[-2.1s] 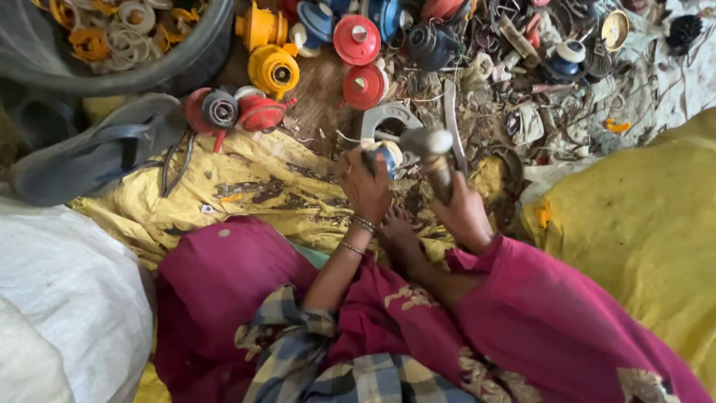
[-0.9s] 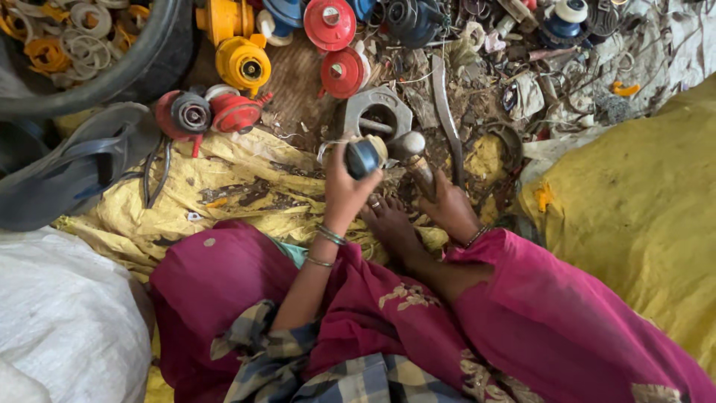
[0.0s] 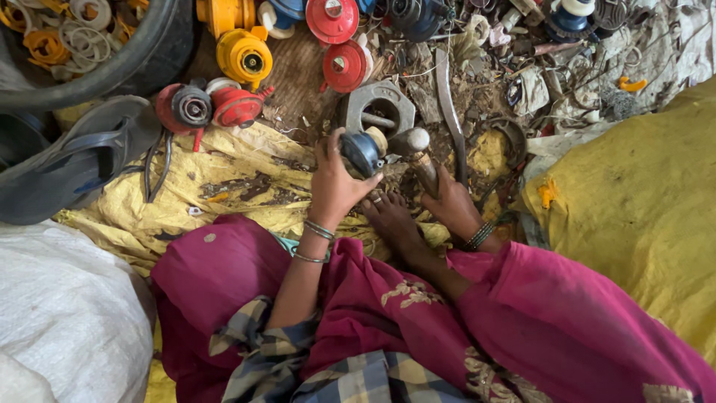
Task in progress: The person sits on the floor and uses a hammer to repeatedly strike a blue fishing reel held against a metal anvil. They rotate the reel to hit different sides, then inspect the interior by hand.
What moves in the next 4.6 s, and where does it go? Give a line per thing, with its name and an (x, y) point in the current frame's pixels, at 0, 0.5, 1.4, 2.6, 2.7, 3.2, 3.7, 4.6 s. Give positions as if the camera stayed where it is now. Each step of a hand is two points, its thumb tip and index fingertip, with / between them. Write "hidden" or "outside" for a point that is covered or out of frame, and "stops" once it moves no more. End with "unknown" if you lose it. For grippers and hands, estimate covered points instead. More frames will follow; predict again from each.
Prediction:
hammer with wooden handle: (418, 154) (417, 153) (418, 155) (500, 135) (531, 146) (513, 112) (415, 108) (647, 161)
left hand: (378, 177)/(339, 130) (378, 173)/(338, 143) (381, 176)/(342, 140) (380, 169)/(335, 134) (378, 169)/(335, 134) (375, 170)/(333, 132) (363, 165)/(327, 130) (369, 168)/(325, 131)
right hand: (424, 196)/(437, 168) (425, 192)/(437, 173) (414, 197)/(425, 174) (375, 218)/(366, 202) (378, 218)/(368, 199) (374, 216)/(367, 197) (428, 154)/(443, 133) (364, 214)/(359, 200)

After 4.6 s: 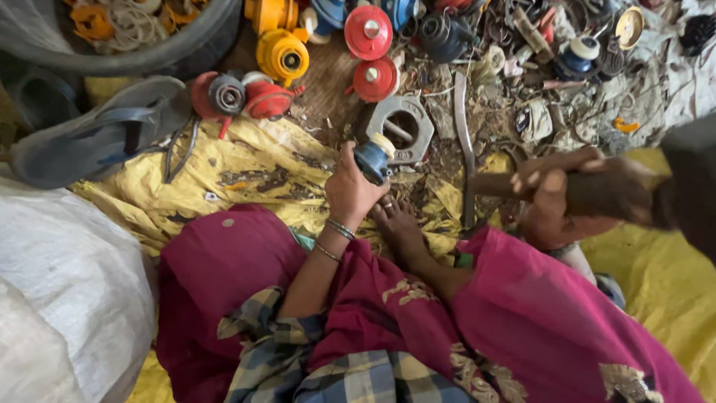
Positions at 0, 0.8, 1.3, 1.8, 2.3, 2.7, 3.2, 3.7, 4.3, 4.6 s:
hammer with wooden handle: (643, 190) (457, 154) (447, 172) (599, 194) (539, 164) (431, 152) (409, 160) (611, 206) (619, 211) (478, 140)
left hand: (387, 178)/(350, 140) (350, 141)/(346, 133) (354, 135)/(360, 141) (353, 138)/(358, 147) (358, 138)/(341, 127) (360, 138)/(347, 136) (362, 143)/(342, 136) (360, 145)/(348, 147) (358, 146)/(341, 146) (363, 143)/(342, 142)
right hand: (376, 223)/(371, 209) (374, 221)/(369, 204) (386, 220)/(380, 200) (377, 228)/(373, 210) (381, 228)/(377, 208) (430, 188)/(447, 169) (415, 204)/(424, 191) (384, 226)/(381, 209) (384, 229)/(380, 210) (434, 195)/(449, 176)

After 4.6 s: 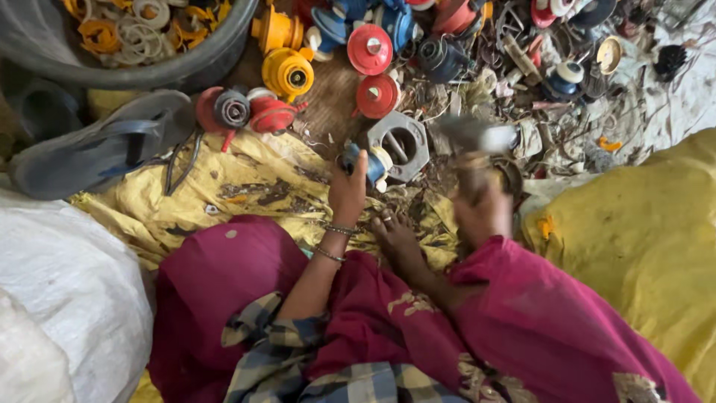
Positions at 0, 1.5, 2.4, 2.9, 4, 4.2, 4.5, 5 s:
hammer with wooden handle: (474, 150) (416, 174) (577, 194) (615, 154) (485, 138) (654, 169) (422, 163) (491, 182)
left hand: (364, 153)/(342, 153) (373, 191)/(343, 143) (357, 183)/(351, 157) (360, 186)/(352, 151) (354, 180)/(355, 155) (354, 180)/(355, 158) (359, 189)/(358, 160) (362, 190)/(363, 165)
right hand: (433, 203)/(447, 185) (425, 218)/(439, 195) (370, 238)/(367, 219) (377, 237)/(373, 218) (420, 205)/(427, 184) (370, 244)/(367, 225) (423, 203)/(439, 181) (386, 233)/(381, 215)

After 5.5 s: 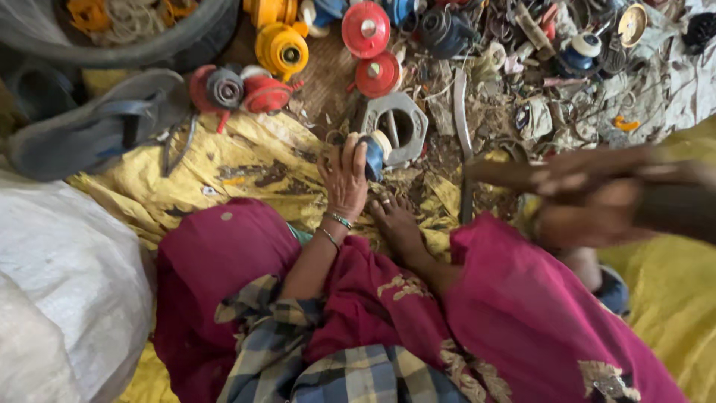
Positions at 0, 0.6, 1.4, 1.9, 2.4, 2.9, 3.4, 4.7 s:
blue reel-like regulator: (373, 156) (376, 155) (376, 154) (339, 143) (350, 150) (349, 139) (356, 144) (361, 144)
hammer with wooden handle: (671, 204) (692, 191) (416, 148) (419, 149) (418, 156) (418, 154) (418, 152) (678, 166)
left hand: (360, 163)/(362, 143) (363, 163)/(366, 143) (370, 165)/(371, 146) (358, 150)/(325, 128) (338, 137)/(344, 138) (364, 146)/(335, 113) (376, 168)/(329, 110) (376, 161)/(331, 126)
right hand: (374, 222)/(370, 204) (379, 221)/(375, 201) (402, 202)/(413, 174) (417, 194)/(433, 178) (418, 196)/(432, 183) (417, 191)/(431, 180) (416, 190)/(431, 181) (371, 220)/(373, 204)

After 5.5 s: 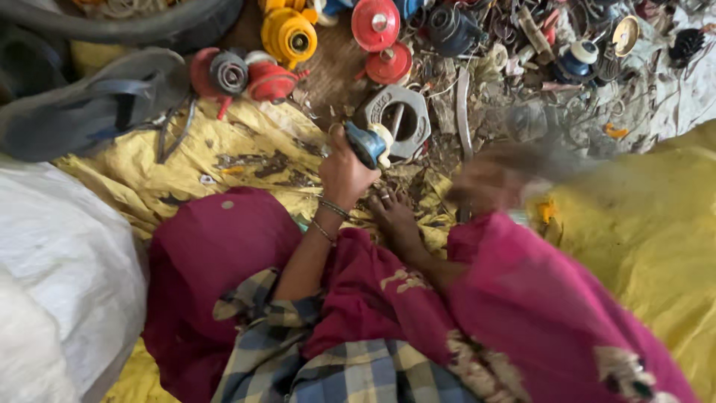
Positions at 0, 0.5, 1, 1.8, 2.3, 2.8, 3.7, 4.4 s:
blue reel-like regulator: (367, 144) (367, 141) (366, 138) (359, 142) (351, 145) (352, 146) (349, 137) (350, 130)
hammer with wooden handle: (571, 168) (667, 168) (652, 86) (513, 102) (461, 158) stops
left hand: (378, 162)/(337, 123) (379, 160)/(339, 122) (379, 156)/(337, 116) (369, 161)/(334, 120) (368, 162)/(327, 120) (372, 159)/(336, 122) (365, 160)/(330, 120) (374, 144)/(321, 109)
right hand: (378, 210)/(383, 186) (559, 149)/(597, 124) (541, 145)/(567, 124) (483, 157)/(497, 136) (453, 201)/(471, 192) (392, 147)/(385, 116) (415, 18)/outside (369, 137)/(379, 124)

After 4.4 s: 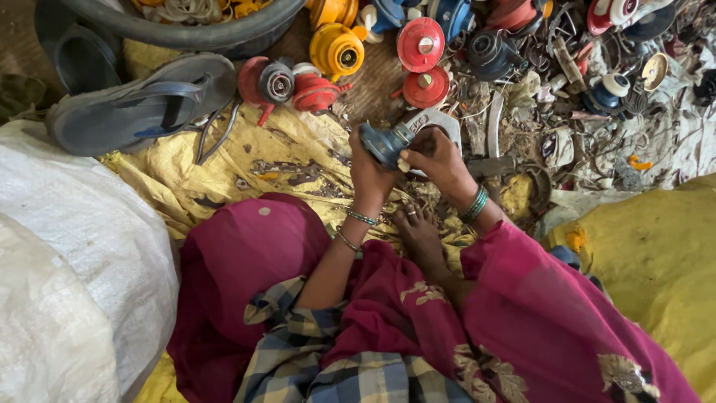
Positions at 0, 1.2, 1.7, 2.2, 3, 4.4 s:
blue reel-like regulator: (386, 146) (386, 146) (421, 155) (418, 164) (370, 147) (384, 169)
hammer with wooden handle: (491, 175) (491, 175) (491, 175) (491, 175) (481, 183) (522, 169)
long curved metal blade: (493, 132) (493, 132) (493, 132) (493, 132) (493, 132) (494, 155)
left hand: (408, 160)/(360, 123) (408, 166)/(369, 127) (430, 190)/(406, 127) (427, 180)/(415, 146) (387, 171)/(356, 144) (397, 191)/(376, 152)
right hand: (404, 153)/(413, 141) (504, 17)/outside (438, 179)/(437, 156) (444, 215)/(449, 179) (464, 228)/(477, 203) (392, 241)/(388, 222)

